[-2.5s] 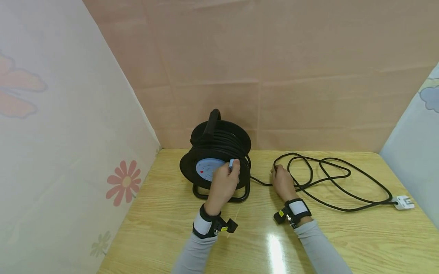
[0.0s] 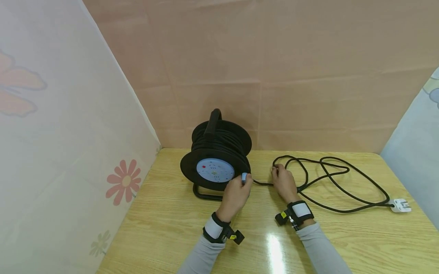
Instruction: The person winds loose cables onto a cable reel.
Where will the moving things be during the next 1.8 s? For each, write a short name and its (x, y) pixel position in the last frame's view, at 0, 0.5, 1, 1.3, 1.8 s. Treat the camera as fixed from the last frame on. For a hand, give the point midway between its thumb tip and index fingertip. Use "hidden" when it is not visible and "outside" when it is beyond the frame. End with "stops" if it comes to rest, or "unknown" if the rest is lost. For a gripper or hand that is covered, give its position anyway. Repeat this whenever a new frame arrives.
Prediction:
left hand: (252, 183) (251, 187) (249, 190) (248, 193) (244, 195)

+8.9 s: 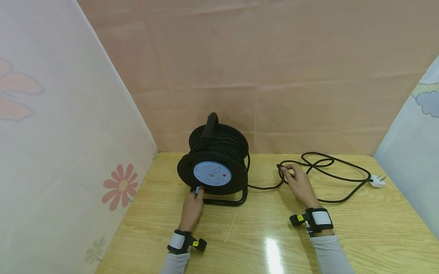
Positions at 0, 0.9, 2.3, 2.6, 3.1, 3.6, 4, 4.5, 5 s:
left hand: (204, 196) (195, 191) (189, 185) (187, 183) (186, 179) (186, 175) (187, 172) (190, 169) (193, 167)
right hand: (287, 170) (289, 170) (289, 169) (289, 169) (288, 170) (287, 170) (285, 171) (280, 174) (277, 176)

